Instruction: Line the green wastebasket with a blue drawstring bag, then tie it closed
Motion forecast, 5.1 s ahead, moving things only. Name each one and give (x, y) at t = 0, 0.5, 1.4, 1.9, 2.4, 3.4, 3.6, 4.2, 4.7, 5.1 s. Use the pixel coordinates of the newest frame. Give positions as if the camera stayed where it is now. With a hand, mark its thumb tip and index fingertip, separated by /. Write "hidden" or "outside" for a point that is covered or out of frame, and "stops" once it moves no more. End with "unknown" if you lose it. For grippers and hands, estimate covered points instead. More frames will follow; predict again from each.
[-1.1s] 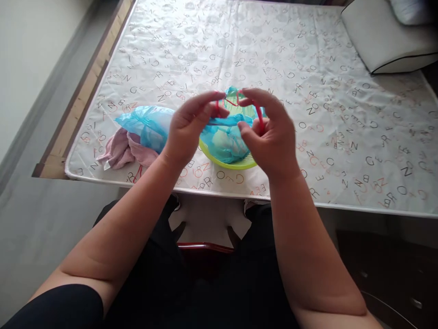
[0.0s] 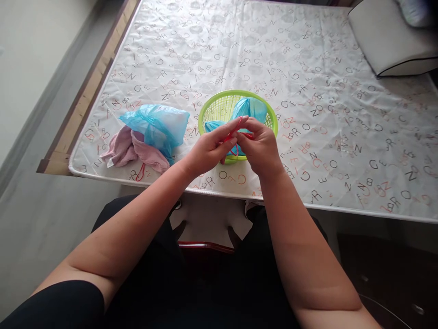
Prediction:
blue drawstring bag: (244, 117) (239, 128) (244, 120) (244, 130) (229, 141) (233, 149) (236, 151) (238, 149) stops
left hand: (235, 138)/(247, 117) (231, 139)/(241, 117) (249, 160)/(253, 136) (238, 127)/(240, 126) (225, 116)/(228, 117) (238, 129)/(231, 140) (243, 135)/(234, 148) (239, 144)/(248, 147) (249, 155)/(242, 161) (232, 133)/(228, 130)
right hand: (228, 130)/(228, 131) (253, 113)/(252, 119) (292, 90)/(280, 102) (238, 140)/(231, 121) (228, 146)/(222, 126) (229, 131)/(228, 125) (233, 124)/(234, 127) (303, 84)/(276, 107) (258, 122)/(246, 110) (243, 122)/(245, 128)

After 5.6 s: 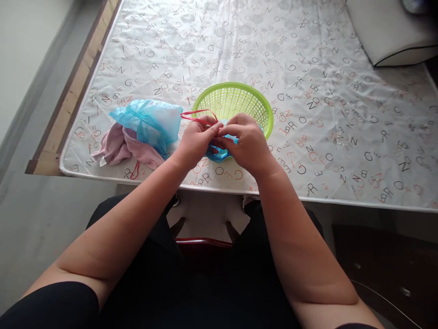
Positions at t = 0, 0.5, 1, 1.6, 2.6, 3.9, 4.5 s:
blue drawstring bag: (222, 147) (220, 147) (221, 145) (214, 146) (226, 151) (228, 140) (237, 125)
left hand: (224, 121)/(216, 127) (227, 120)/(215, 128) (224, 118)/(212, 125) (221, 119)/(212, 126) (236, 131)/(223, 138) (219, 131)/(217, 136) (165, 95)/(170, 97)
right hand: (217, 136)/(216, 138) (214, 139)/(222, 139) (226, 121)/(225, 126) (212, 137)/(211, 139) (210, 140)/(219, 148) (244, 112)/(245, 118) (313, 96)/(304, 103)

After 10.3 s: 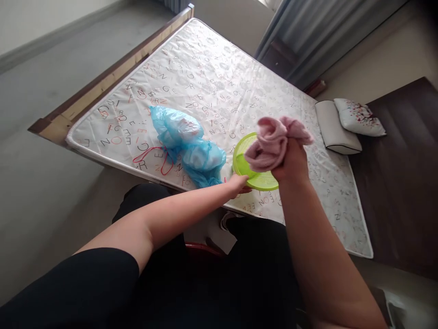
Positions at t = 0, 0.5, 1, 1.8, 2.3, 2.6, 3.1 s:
blue drawstring bag: (204, 162) (204, 162) (204, 162) (218, 148) (224, 147) stops
green mesh wastebasket: (255, 164) (263, 162) (272, 159) stops
pink towel: (275, 143) (134, 116) (132, 139) stops
right hand: (274, 128)/(262, 123) (142, 116)/(147, 113) (237, 167)/(234, 168) (222, 170)/(227, 166) (237, 158)/(237, 160) (234, 161)/(241, 162) (232, 161)/(239, 162)

